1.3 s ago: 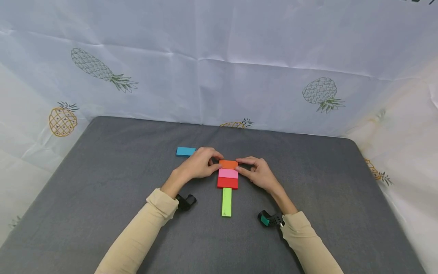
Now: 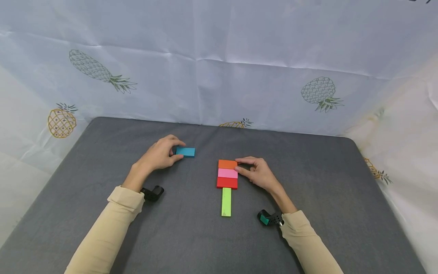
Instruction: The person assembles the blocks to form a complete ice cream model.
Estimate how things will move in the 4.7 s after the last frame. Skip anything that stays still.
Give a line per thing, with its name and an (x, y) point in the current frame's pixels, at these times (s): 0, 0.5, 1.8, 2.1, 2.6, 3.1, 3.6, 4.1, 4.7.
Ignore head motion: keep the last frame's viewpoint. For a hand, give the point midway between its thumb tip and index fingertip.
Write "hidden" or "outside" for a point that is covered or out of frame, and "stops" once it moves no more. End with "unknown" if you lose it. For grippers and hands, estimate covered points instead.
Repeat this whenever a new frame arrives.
blue rectangular block: (185, 151) (185, 152) (213, 153) (216, 155) (219, 156) (219, 156) (225, 156) stops
left hand: (182, 152) (180, 152) (209, 153) (213, 156) (214, 156) (211, 155) (218, 156) stops

